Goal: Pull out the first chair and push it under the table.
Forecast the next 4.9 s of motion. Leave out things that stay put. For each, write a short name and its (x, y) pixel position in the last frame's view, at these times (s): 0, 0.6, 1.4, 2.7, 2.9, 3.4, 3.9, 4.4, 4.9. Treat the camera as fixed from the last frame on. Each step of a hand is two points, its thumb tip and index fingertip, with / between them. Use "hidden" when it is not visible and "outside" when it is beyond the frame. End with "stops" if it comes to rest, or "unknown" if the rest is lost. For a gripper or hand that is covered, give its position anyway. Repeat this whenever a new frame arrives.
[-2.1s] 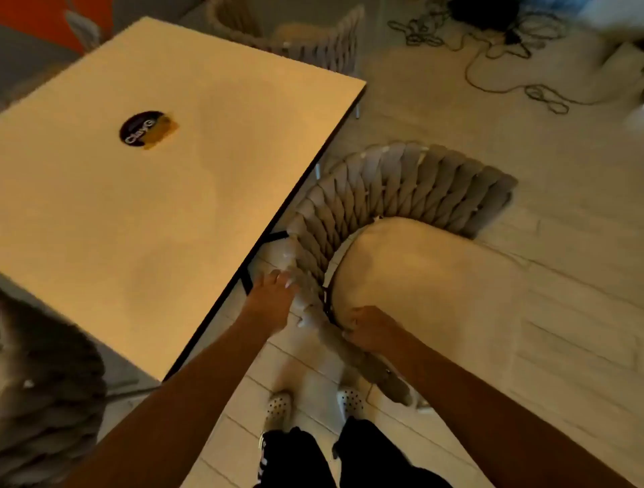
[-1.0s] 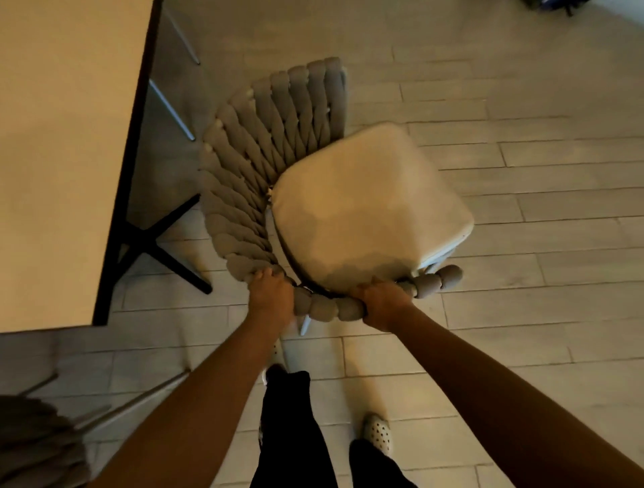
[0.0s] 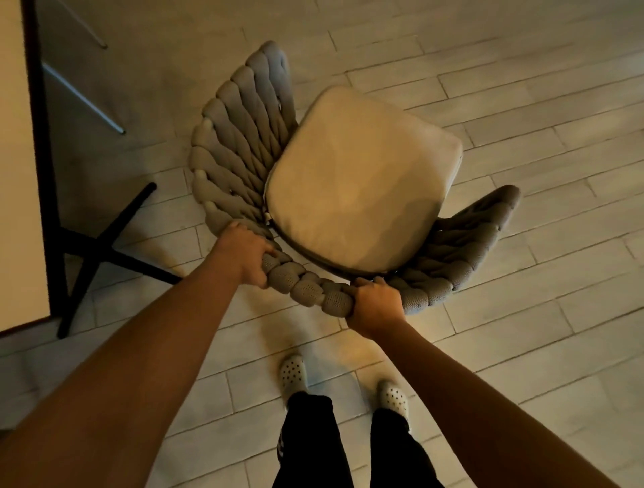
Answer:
grey woven chair with beige cushion: (342, 201) (368, 303) (304, 193) (247, 56) (251, 64) (296, 103) (367, 134) (299, 131) (229, 99)
left hand: (271, 287)/(278, 257) (375, 436)/(369, 389) (341, 282)/(324, 273) (298, 117)/(284, 119) (313, 121)/(298, 124) (382, 140)/(362, 151) (463, 150)/(435, 162) (388, 147)/(368, 159) (325, 97)/(308, 116)
right hand: (346, 311)/(343, 295) (453, 386)/(432, 366) (405, 231)/(384, 225) (338, 72)/(321, 69) (343, 73)/(325, 73) (384, 85)/(364, 88) (444, 88)/(424, 97) (370, 83)/(354, 93) (302, 49)/(289, 59)

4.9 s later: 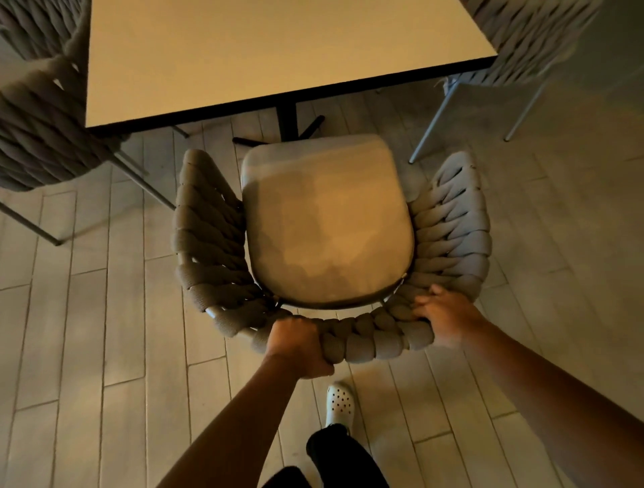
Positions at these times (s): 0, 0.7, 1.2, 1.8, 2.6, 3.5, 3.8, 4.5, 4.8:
grey woven chair with beige cushion: (330, 249) (341, 239) (332, 264) (332, 269) (310, 309) (313, 233) (314, 234) (320, 248) (322, 240)
left hand: (332, 364)/(319, 340) (320, 298)/(301, 308) (304, 346)/(280, 369) (297, 346)/(271, 370) (262, 432)/(230, 469) (260, 287)/(242, 305) (246, 282)/(240, 281) (250, 307)/(181, 296) (252, 298)/(184, 280)
right hand: (411, 338)/(405, 320) (443, 311)/(431, 294) (442, 346)/(428, 333) (438, 354)/(421, 338) (413, 437)/(398, 408) (396, 304)/(392, 293) (409, 287)/(385, 281) (429, 261)/(469, 216) (433, 251)/(471, 206)

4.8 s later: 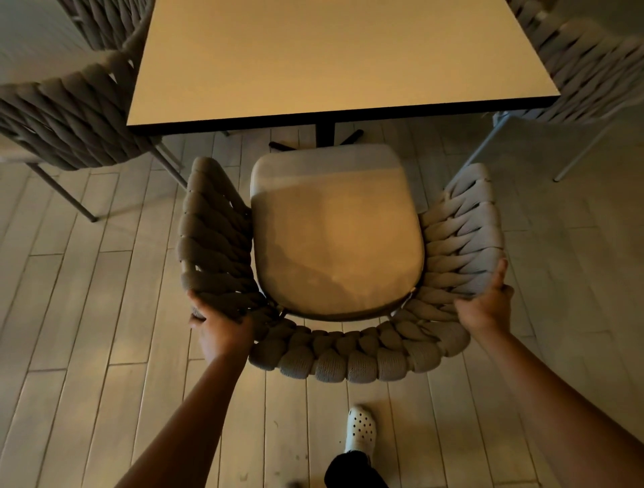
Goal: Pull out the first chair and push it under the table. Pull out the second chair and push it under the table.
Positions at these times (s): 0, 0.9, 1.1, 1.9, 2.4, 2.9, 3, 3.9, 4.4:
grey woven chair with beige cushion: (339, 262) (339, 259) (337, 259) (337, 252) (295, 252) stops
grey woven chair with beige cushion: (589, 75) (589, 75) (589, 75) (589, 75) (589, 75) (589, 75) (589, 75) outside (587, 5)
left hand: (254, 318)/(189, 289) (264, 315)/(200, 290) (261, 315)/(199, 290) (276, 326)/(260, 297) (473, 272)/(461, 251) (641, 181)/(623, 175) outside/(641, 164) (560, 9)/outside (522, 28)/(529, 26)
right hand: (454, 299)/(505, 259) (460, 294)/(513, 250) (460, 295)/(512, 249) (456, 330)/(479, 303) (541, 281)/(538, 272) outside outside (638, 20)/(634, 16) (579, 52)/(579, 51)

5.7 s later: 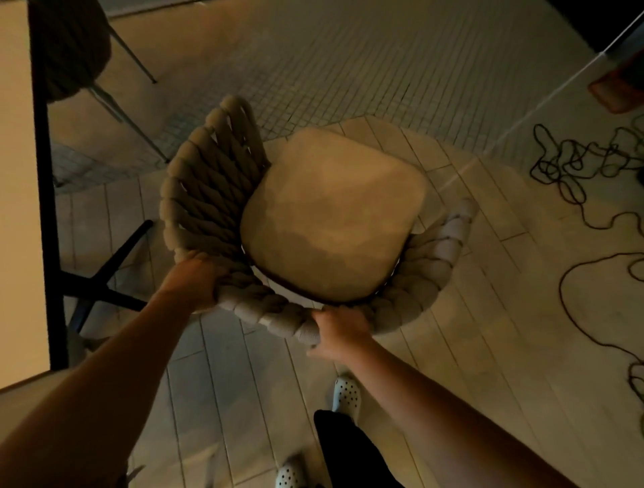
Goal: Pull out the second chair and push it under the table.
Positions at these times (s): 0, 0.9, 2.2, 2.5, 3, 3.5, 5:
grey woven chair with beige cushion: (314, 229) (286, 323) (281, 127) (271, 108) (270, 83) (289, 100) (286, 161)
left hand: (222, 296)/(232, 274) outside/(264, 436) (283, 185)/(283, 170) (277, 158)/(267, 149) (295, 122)/(281, 125) (352, 129)/(336, 135) (381, 146)/(374, 162)
right hand: (306, 353)/(312, 320) (358, 480)/(359, 443) (346, 165)/(340, 161) (337, 140)/(333, 136) (345, 96)/(340, 93) (380, 86)/(369, 88) (360, 98)/(346, 111)

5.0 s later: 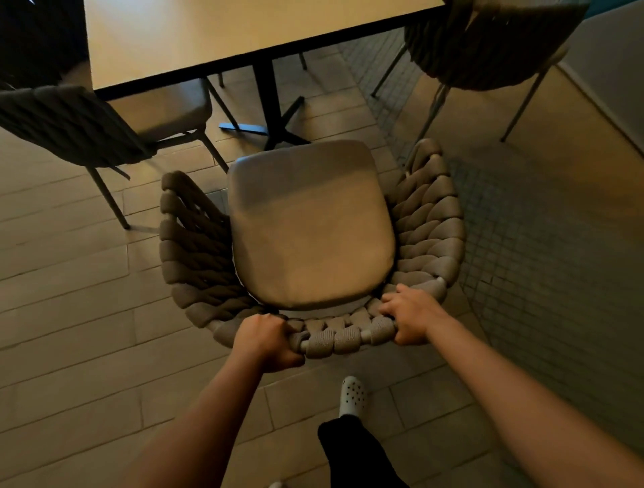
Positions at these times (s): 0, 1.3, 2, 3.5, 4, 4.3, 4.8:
grey woven chair with beige cushion: (314, 247) (326, 178) (333, 182) (302, 192) (314, 203) (318, 200) (325, 191)
left hand: (303, 354)/(287, 344) (311, 229)/(303, 224) (242, 222)/(195, 193) (202, 232)/(159, 204) (210, 241)/(168, 211) (213, 237)/(170, 208) (225, 234)/(183, 206)
right hand: (390, 333)/(378, 317) (409, 207)/(398, 204) (443, 176)/(472, 159) (417, 185)/(444, 167) (428, 202)/(458, 185) (429, 198)/(460, 180) (435, 183)/(460, 167)

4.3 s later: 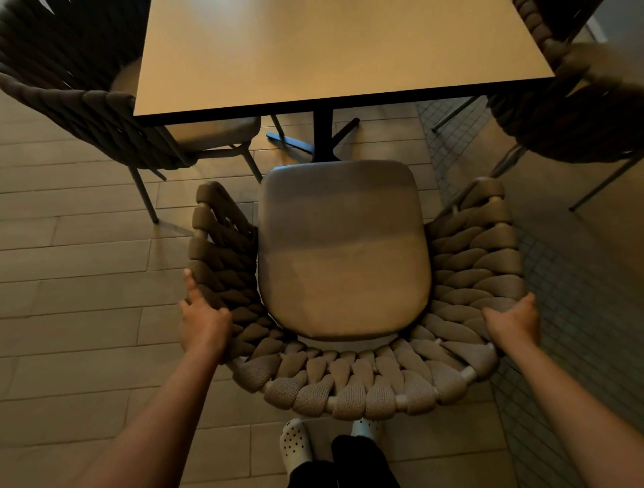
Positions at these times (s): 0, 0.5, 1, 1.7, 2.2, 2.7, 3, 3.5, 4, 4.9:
grey woven chair with beige cushion: (350, 287) (361, 278) (367, 284) (374, 278) stops
left hand: (223, 307)/(183, 268) (237, 306)/(198, 269) (242, 307)/(202, 269) (250, 304)/(211, 266) (247, 300)/(209, 262) (248, 299)/(209, 262) (246, 298)/(208, 262) (238, 305)/(200, 267) stops
right hand: (484, 311)/(527, 297) (495, 293)/(530, 279) (498, 304)/(537, 290) (506, 294)/(541, 279) (503, 291)/(540, 278) (503, 291)/(540, 277) (501, 291)/(543, 276) (497, 301)/(538, 285) (499, 296)/(540, 281) (499, 292)/(539, 277)

